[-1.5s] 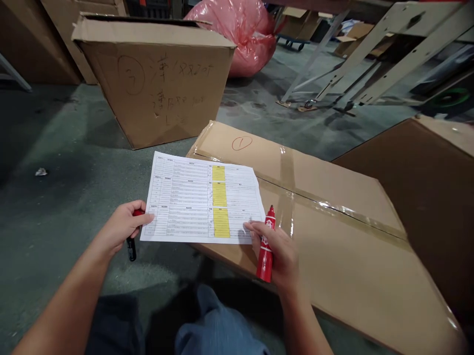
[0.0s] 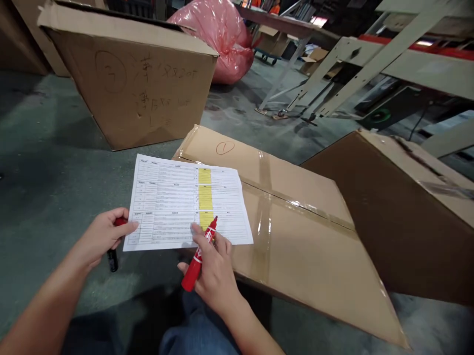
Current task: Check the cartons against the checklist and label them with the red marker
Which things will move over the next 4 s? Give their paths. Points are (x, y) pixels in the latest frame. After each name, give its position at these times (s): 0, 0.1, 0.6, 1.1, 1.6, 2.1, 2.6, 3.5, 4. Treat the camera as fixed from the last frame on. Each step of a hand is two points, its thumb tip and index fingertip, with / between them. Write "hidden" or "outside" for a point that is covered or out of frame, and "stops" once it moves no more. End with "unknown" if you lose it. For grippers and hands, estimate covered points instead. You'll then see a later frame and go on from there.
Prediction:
red marker: (200, 255) (208, 255) (239, 249) stops
right hand: (183, 259)/(190, 238) (191, 257)/(199, 236) (221, 249)/(232, 227) (223, 248)/(232, 234) (222, 247)/(231, 230) stops

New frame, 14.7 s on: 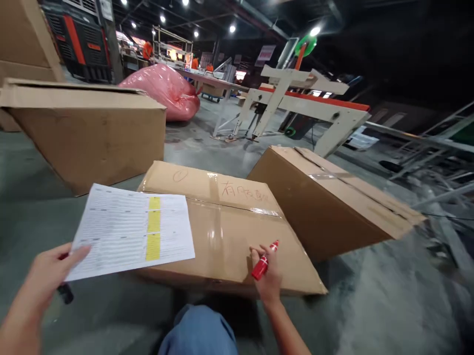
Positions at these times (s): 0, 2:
printed checklist with yellow column: (133, 230) (124, 238)
red marker: (265, 260) (188, 267)
black marker: (64, 291) (44, 308)
left hand: (91, 248)/(87, 249) (86, 256)/(80, 261)
right hand: (253, 253)/(257, 246) (187, 259)/(179, 248)

